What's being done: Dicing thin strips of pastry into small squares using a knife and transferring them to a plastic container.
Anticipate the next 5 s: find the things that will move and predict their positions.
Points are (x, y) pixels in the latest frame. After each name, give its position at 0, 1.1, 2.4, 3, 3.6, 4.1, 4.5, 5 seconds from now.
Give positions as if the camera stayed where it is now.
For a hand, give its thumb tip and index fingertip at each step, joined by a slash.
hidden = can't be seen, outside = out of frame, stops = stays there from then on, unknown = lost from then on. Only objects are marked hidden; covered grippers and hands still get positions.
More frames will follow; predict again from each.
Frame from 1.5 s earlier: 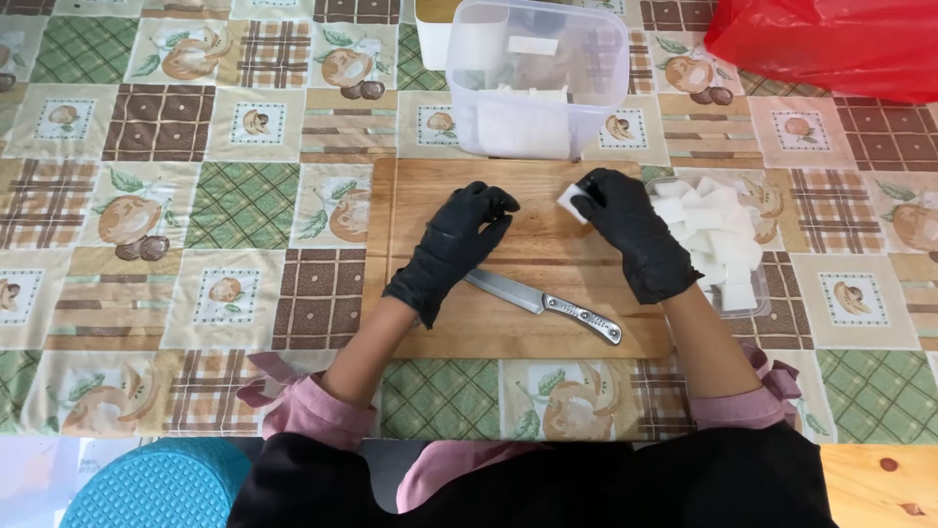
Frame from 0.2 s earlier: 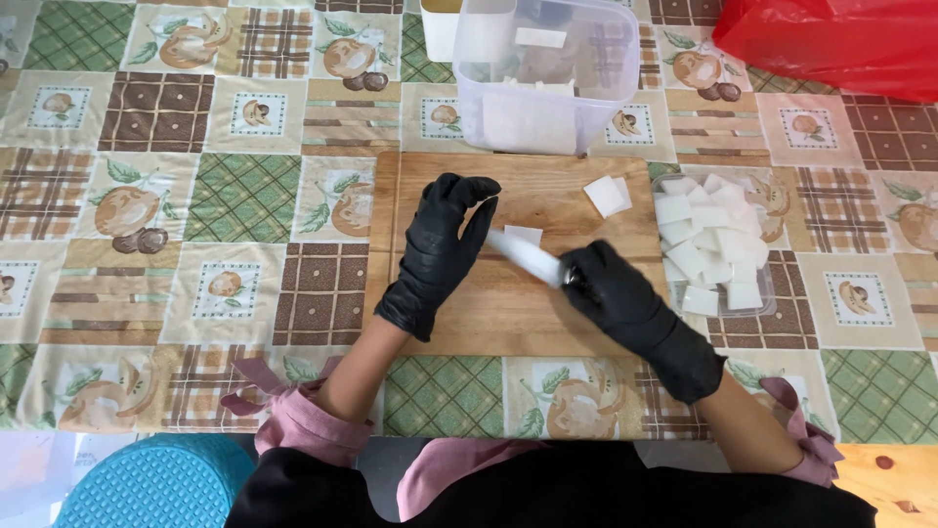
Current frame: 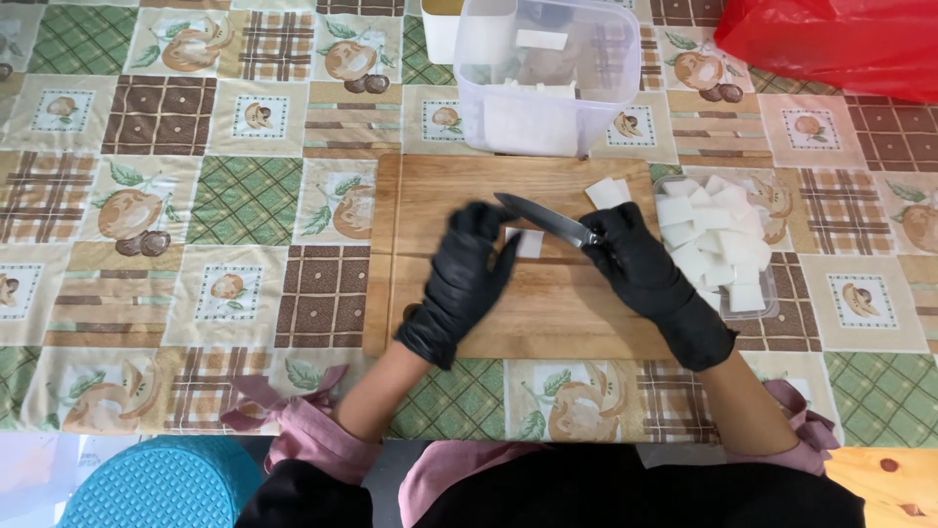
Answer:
knife with silver handle: (575, 232) (568, 231) (565, 234) (564, 236) (566, 242) (558, 242) (566, 239) (570, 246)
left hand: (517, 230)/(506, 211) (545, 288)/(541, 249) (545, 289)/(539, 255) (544, 290)/(538, 255) (544, 292)/(538, 256) (545, 291)/(538, 257) (538, 281)/(540, 253) (480, 240)/(486, 207)
right hand: (579, 250)/(580, 223) (585, 236)/(579, 220) (580, 239)/(573, 226) (580, 243)/(570, 233) (580, 247)/(573, 235) (572, 250)/(563, 240) (581, 245)/(574, 236) (588, 246)/(585, 238)

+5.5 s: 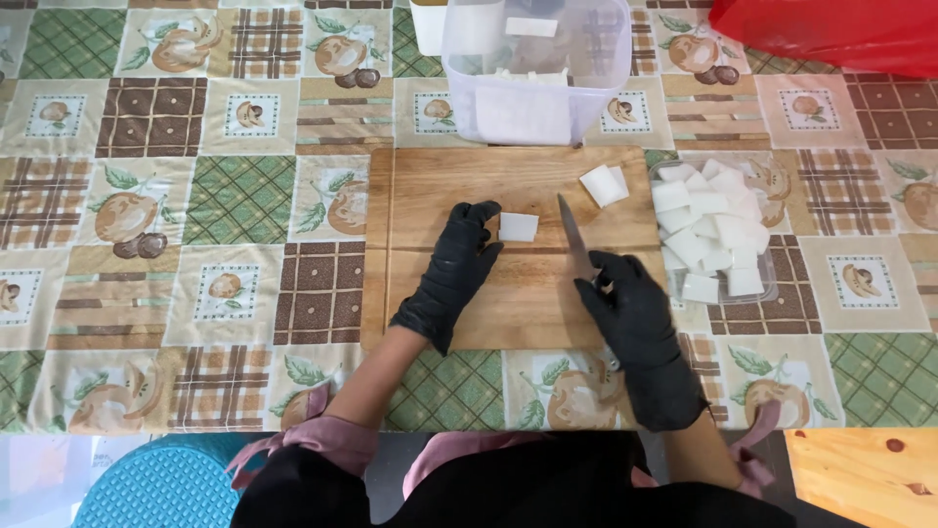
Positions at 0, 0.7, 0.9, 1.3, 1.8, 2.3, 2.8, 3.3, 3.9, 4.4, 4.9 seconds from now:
knife with silver handle: (582, 264) (548, 278) (544, 274) (535, 277) (533, 262) (538, 275) (528, 274) (526, 264) (532, 274) (520, 273) (521, 263)
left hand: (500, 240)/(498, 202) (506, 238)/(503, 207) (522, 242)/(521, 200) (522, 237)/(527, 210) (524, 237)/(525, 211) (523, 238)/(522, 213) (517, 234)/(516, 206) stops
right hand: (581, 283)/(595, 259) (548, 294)/(558, 260) (543, 294)/(552, 257) (533, 298)/(540, 261) (525, 278)/(533, 239) (534, 297)/(539, 260) (523, 295)/(530, 258) (515, 280)/(528, 241) (529, 295)/(534, 258) (514, 293)/(523, 256) (516, 290)/(521, 252)

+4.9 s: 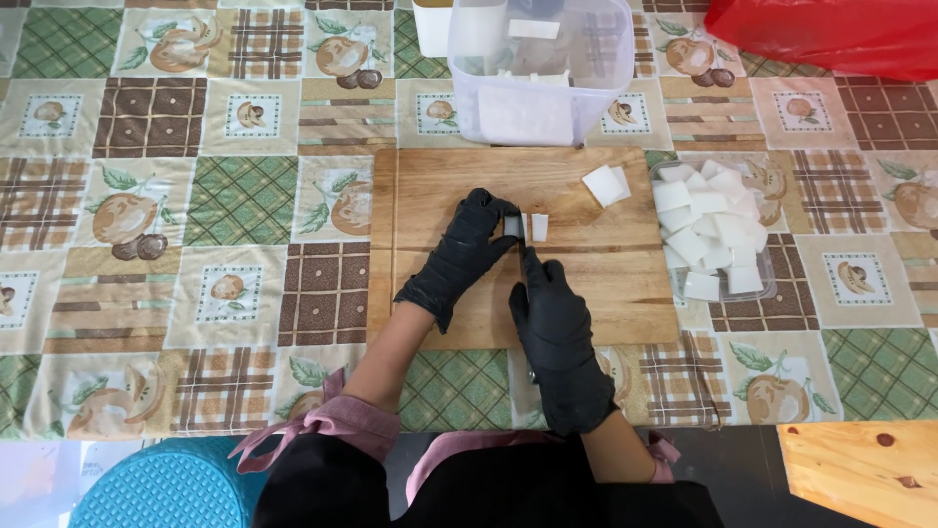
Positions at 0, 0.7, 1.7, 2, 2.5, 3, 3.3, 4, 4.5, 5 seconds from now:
knife with silver handle: (525, 261) (527, 269) (517, 270) (525, 263) (537, 289) (542, 282) stops
white pastry slice: (522, 226) (525, 226) (526, 226) (529, 224) (528, 224) (531, 224) (529, 225) (530, 225) (535, 220) (562, 105)
left hand: (517, 231)/(516, 206) (512, 233)/(509, 201) (512, 233)/(508, 204) (511, 231)/(507, 202) (505, 224)/(498, 195) (527, 242)/(514, 203) (529, 243)/(514, 207) (539, 241)/(518, 212) (544, 243)/(528, 210) (561, 140)/(553, 93)
right hand: (521, 287)/(527, 249) (522, 287)/(530, 252) (516, 293)/(519, 253) (523, 282)/(528, 245) (554, 286)/(530, 270) (538, 271)/(532, 256) (546, 247)/(544, 209) (533, 241)/(534, 209) (530, 233)/(534, 208) (572, 125)/(564, 91)

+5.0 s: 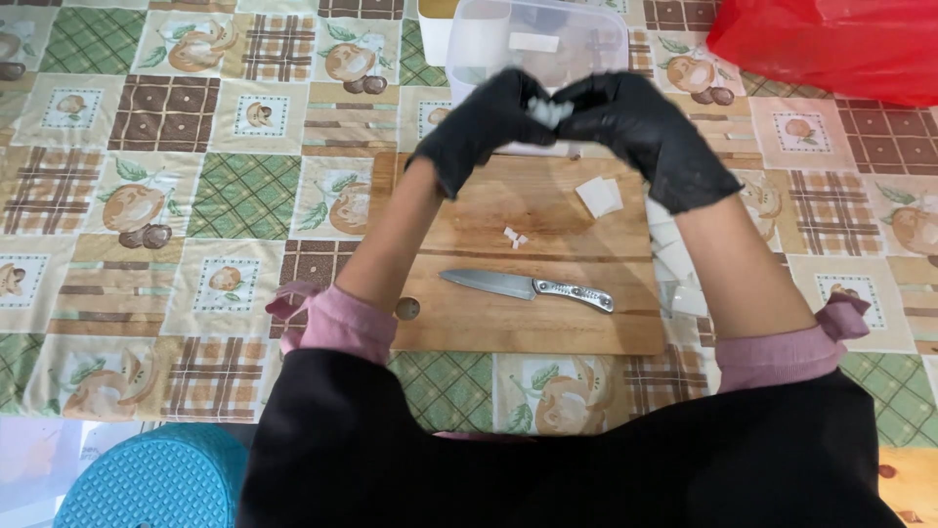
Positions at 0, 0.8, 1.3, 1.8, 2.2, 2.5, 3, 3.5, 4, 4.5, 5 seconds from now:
left hand: (549, 145)/(544, 100) (533, 42)/(538, 17) (487, 184)/(487, 172) (486, 190)/(488, 179) (481, 187)/(484, 178) stops
right hand: (557, 131)/(551, 98) (573, 66)/(545, 56) (505, 252)/(496, 237) (513, 241)/(509, 235) (515, 243)/(507, 232) (517, 245)/(511, 235) (524, 228)/(515, 213) (579, 60)/(547, 49) (522, 234)/(507, 215) (528, 251)/(524, 239) (529, 252)/(521, 240)

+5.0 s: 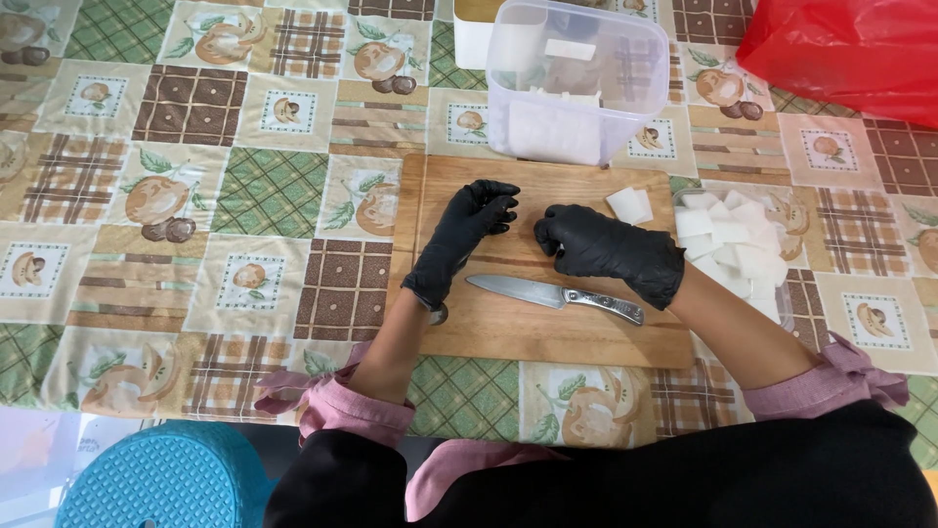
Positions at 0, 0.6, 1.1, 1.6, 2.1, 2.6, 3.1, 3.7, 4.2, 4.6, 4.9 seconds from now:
knife with silver handle: (558, 295) (558, 295) (558, 295) (558, 295) (558, 295) (558, 295) (558, 295) (562, 296) (590, 227) (584, 235) (583, 235)
white pastry slice: (626, 205) (626, 205) (626, 205) (626, 205) (632, 206) (615, 216) (553, 236) (547, 251) (555, 248) (543, 241) (543, 240)
left hand: (511, 196)/(513, 188) (509, 196)/(516, 190) (508, 197)/(514, 192) (591, 211)/(591, 195) (623, 204)/(614, 187) (604, 219)/(595, 202) (540, 240)/(536, 226) (521, 250)/(524, 240) (550, 256)/(546, 240) (554, 285)/(556, 256) (552, 288)/(556, 256)
right hand: (556, 263)/(548, 251) (592, 165)/(581, 144) (637, 77)/(617, 57) (637, 211)/(653, 200) (633, 215)/(646, 203) (611, 227)/(621, 216) (561, 243)/(562, 233) (566, 300)/(570, 280) (587, 242)/(586, 226) (600, 233)/(594, 228) (599, 232)/(592, 230)

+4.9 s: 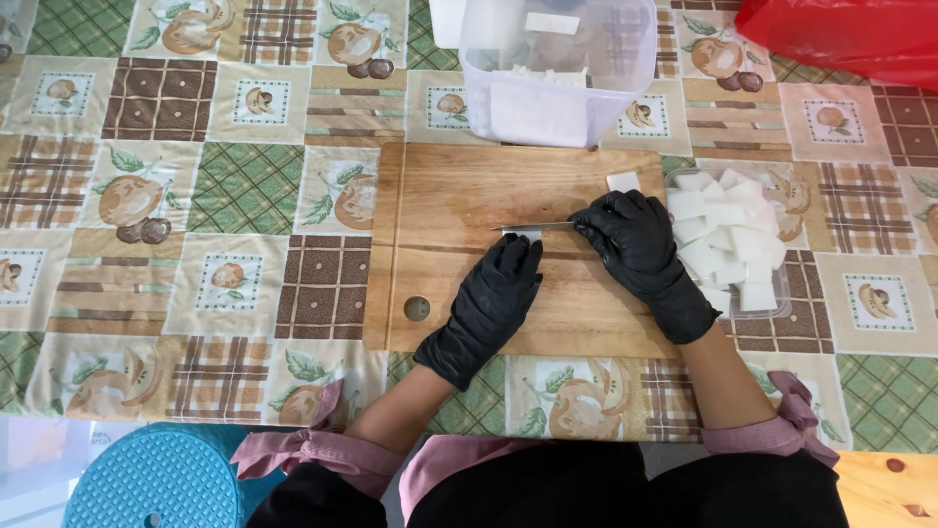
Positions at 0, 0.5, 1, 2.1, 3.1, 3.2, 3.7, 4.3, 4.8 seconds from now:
knife with silver handle: (567, 224) (554, 227) (565, 222) (563, 233) (559, 240) (557, 242) (563, 235) (571, 237) (566, 243)
left hand: (536, 280)/(539, 247) (537, 280)/(538, 246) (536, 284)/(538, 252) (533, 287)/(535, 255) (536, 285)/(531, 251) (535, 288)/(536, 256) (535, 282)/(539, 253) (460, 233)/(466, 200) (466, 234)/(469, 206)
right hand: (582, 222)/(575, 220) (565, 224)/(559, 221) (576, 220)/(571, 218) (576, 233)/(571, 229) (574, 240)/(567, 235) (571, 240)/(564, 235) (578, 234)/(570, 229) (589, 237)/(582, 231) (585, 241)/(578, 236)

